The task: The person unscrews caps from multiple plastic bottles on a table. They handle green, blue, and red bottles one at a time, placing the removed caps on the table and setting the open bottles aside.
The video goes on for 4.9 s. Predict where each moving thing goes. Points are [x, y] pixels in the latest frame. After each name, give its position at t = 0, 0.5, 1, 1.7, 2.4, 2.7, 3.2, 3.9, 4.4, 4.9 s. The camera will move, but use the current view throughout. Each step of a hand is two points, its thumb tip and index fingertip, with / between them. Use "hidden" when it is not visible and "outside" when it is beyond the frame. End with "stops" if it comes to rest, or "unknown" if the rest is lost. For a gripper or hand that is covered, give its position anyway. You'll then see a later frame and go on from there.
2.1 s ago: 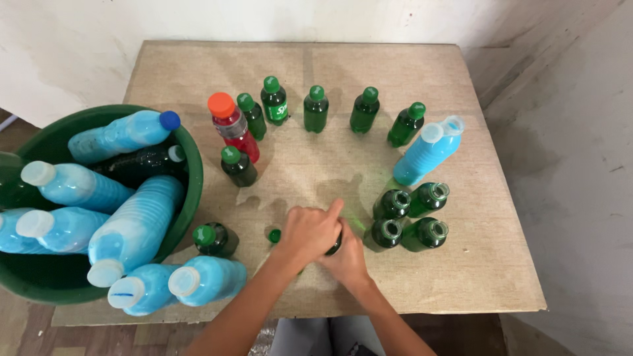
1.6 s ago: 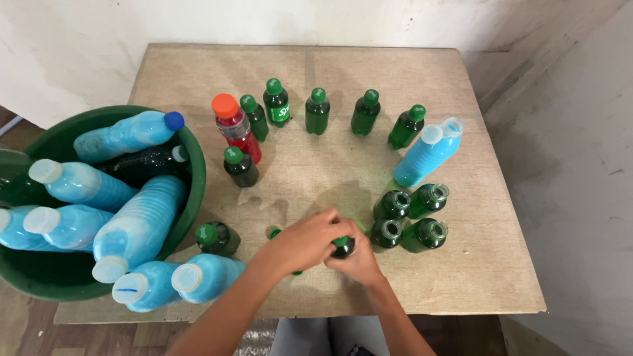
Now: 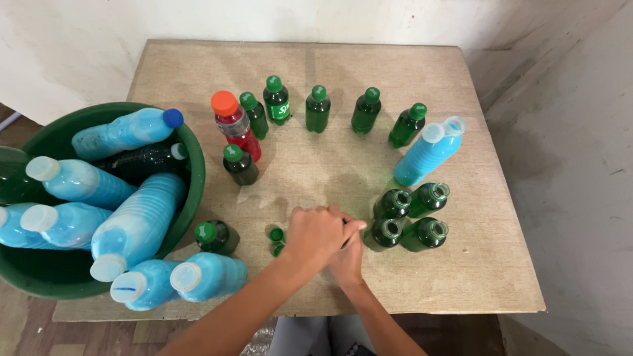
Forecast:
small green bottle: [346, 240] [346, 239] [343, 233] [342, 234] [341, 230] [351, 205] [353, 196] stops
green bottle cap: hidden hidden hidden [339, 223] [279, 214] stops
red bottle: [238, 132] [238, 132] [238, 132] [238, 132] [238, 132] [238, 132] [238, 132] [307, 192] [319, 218] [328, 214]
orange bottle cap: [224, 102] [224, 102] [224, 102] [224, 102] [224, 102] [224, 102] [224, 102] [296, 166] [326, 199] [326, 205]
left hand: [353, 228]/[333, 224] [355, 228]/[336, 226] [348, 225]/[333, 222] [341, 233]/[347, 217] [337, 248]/[337, 205] [359, 220]/[355, 183] [248, 109]/[205, 91] [304, 185]/[302, 153] [337, 205]/[324, 189] [331, 210]/[322, 196]
right hand: [317, 237]/[338, 217] [318, 236]/[338, 216] [316, 239]/[339, 216] [316, 239]/[347, 213] [339, 230]/[350, 213] [321, 240]/[369, 212] [309, 257]/[340, 230] [293, 214]/[327, 164] [306, 230]/[310, 199] [300, 223]/[312, 195]

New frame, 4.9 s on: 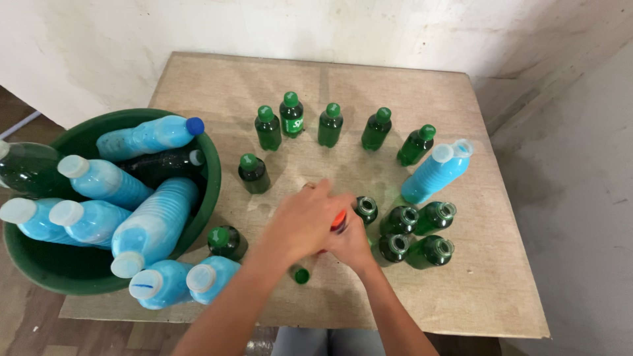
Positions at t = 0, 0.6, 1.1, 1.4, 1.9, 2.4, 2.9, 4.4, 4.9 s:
red bottle: [337, 227] [334, 233] [330, 233] [325, 224] [326, 227] [330, 213] [389, 174] stops
orange bottle cap: [338, 219] [337, 208] [336, 203] hidden hidden hidden [266, 247] stops
small green bottle: [330, 127] [330, 127] [330, 127] [330, 127] [330, 127] [330, 127] [330, 127] [331, 223] [338, 238]
green bottle cap: [333, 109] [333, 109] [333, 109] [333, 109] [333, 109] [333, 109] [333, 109] [327, 208] [335, 231]
left hand: [343, 224]/[334, 209] [350, 210]/[322, 210] [341, 209]/[329, 198] [274, 228]/[275, 221] [282, 250]/[285, 224] [341, 228]/[333, 189] [401, 186]/[395, 151] [332, 220]/[333, 200] [341, 240]/[335, 225]
right hand: [310, 236]/[323, 209] [308, 239]/[317, 213] [307, 241]/[321, 202] [304, 240]/[329, 196] [316, 248]/[349, 199] [383, 244]/[407, 219] [384, 245]/[399, 228] [315, 237]/[332, 181] [318, 251]/[326, 218]

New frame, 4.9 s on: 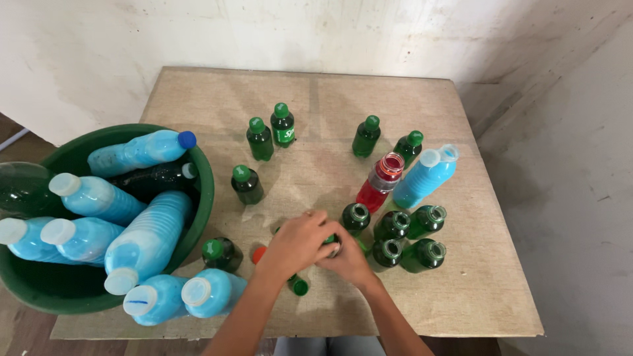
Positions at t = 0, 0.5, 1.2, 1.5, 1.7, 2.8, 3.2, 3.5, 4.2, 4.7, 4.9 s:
small green bottle: [333, 246] [334, 250] [335, 256] hidden hidden hidden [333, 256] [333, 258] [335, 252] [346, 248] [346, 244]
green bottle cap: [329, 239] hidden hidden hidden hidden hidden hidden hidden [278, 279] [272, 279] [272, 279]
left hand: [335, 248]/[329, 234] [333, 233]/[321, 224] [324, 254]/[328, 245] [334, 244]/[326, 242] [330, 251]/[326, 244] [334, 251]/[327, 242] [344, 239]/[319, 245] [328, 257]/[334, 246] [288, 287]/[276, 269] [314, 278]/[308, 257] [322, 277]/[318, 255]
right hand: [313, 260]/[321, 227] [309, 247]/[322, 231] [312, 264]/[327, 232] [314, 257]/[328, 231] [311, 257]/[326, 233] [310, 259]/[327, 234] [314, 257]/[328, 233] [316, 258]/[331, 235] [321, 263]/[346, 236] [333, 261]/[369, 238] [328, 271]/[364, 251]

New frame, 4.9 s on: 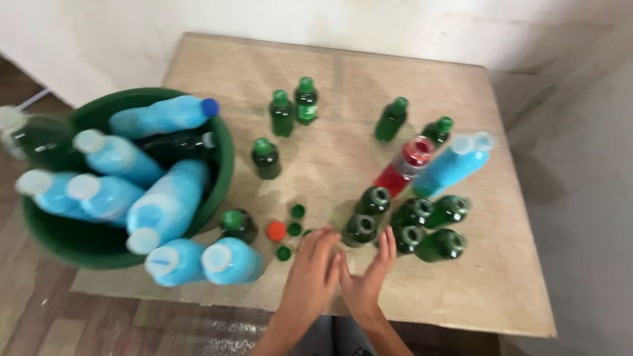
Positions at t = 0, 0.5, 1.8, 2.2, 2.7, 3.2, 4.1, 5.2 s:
blue bottle with white cap: [232, 262] [238, 258] [365, 271] [370, 281] [362, 277] [362, 272] [511, 308] [507, 156]
left hand: [338, 256]/[336, 234] [233, 263]/[218, 232] [361, 275]/[376, 259] [375, 269]/[361, 260] [366, 281]/[385, 264] [352, 277]/[361, 247] [437, 316]/[445, 253] [396, 234]/[403, 199]
right hand: [342, 252]/[381, 235] [227, 276]/[238, 228] [337, 282]/[359, 239] [336, 285]/[361, 237] [338, 293]/[362, 248] [341, 291]/[363, 245] [482, 323]/[516, 264] [480, 154]/[538, 135]

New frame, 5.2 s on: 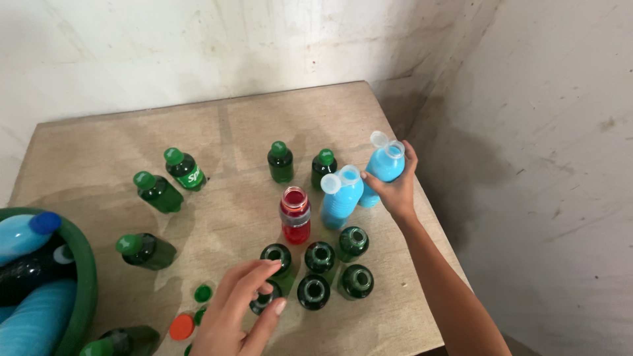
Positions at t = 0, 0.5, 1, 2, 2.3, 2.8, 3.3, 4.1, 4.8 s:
blue bottle with blue-striped white cap: outside outside outside [255, 342] [300, 325] [307, 330] [297, 344] [303, 351] [287, 340]
left hand: [277, 301]/[276, 258] [223, 345]/[216, 307] outside [298, 322]/[293, 302] outside/[289, 332] outside/[282, 340] outside outside [275, 315]/[279, 329]
right hand: [362, 173]/[405, 142] [320, 286]/[339, 261] outside [274, 338]/[293, 299] [270, 354]/[291, 302] [273, 349]/[290, 307] outside/[278, 315] outside/[278, 324] outside/[287, 311]

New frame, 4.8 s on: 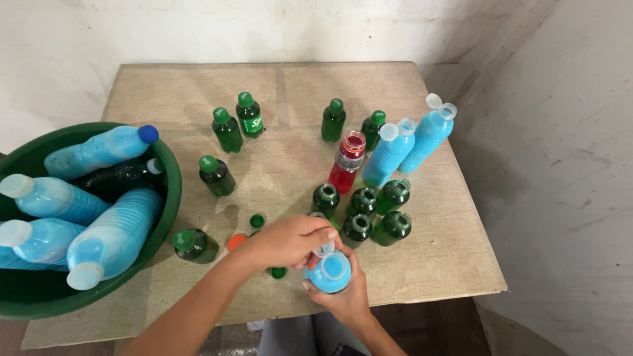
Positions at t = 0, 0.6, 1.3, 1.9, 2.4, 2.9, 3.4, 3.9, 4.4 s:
blue bottle with blue-striped white cap: [329, 271] [292, 248] [312, 146] [316, 148] stops
small green bottle: [333, 121] [333, 121] [333, 121] [333, 121] [330, 119] [252, 132] [291, 265] [298, 280] [308, 313]
small green bottle: [373, 130] [373, 130] [373, 130] [373, 130] [373, 130] [380, 51] [332, 272] [328, 268] [328, 268]
left hand: [334, 233]/[333, 249] [298, 293]/[279, 211] [323, 164]/[306, 137] [291, 118]/[298, 94] [331, 116]/[336, 103] [255, 124]/[250, 107] [296, 269]/[296, 247] [305, 291]/[306, 267] [310, 290]/[310, 278]
right hand: [307, 283]/[333, 246] [271, 270]/[293, 218] [335, 195]/[341, 169] [378, 106]/[377, 93] [378, 130]/[375, 117] [389, 56]/[397, 36] [333, 276]/[334, 255] [316, 301]/[330, 250] [294, 343]/[287, 297]

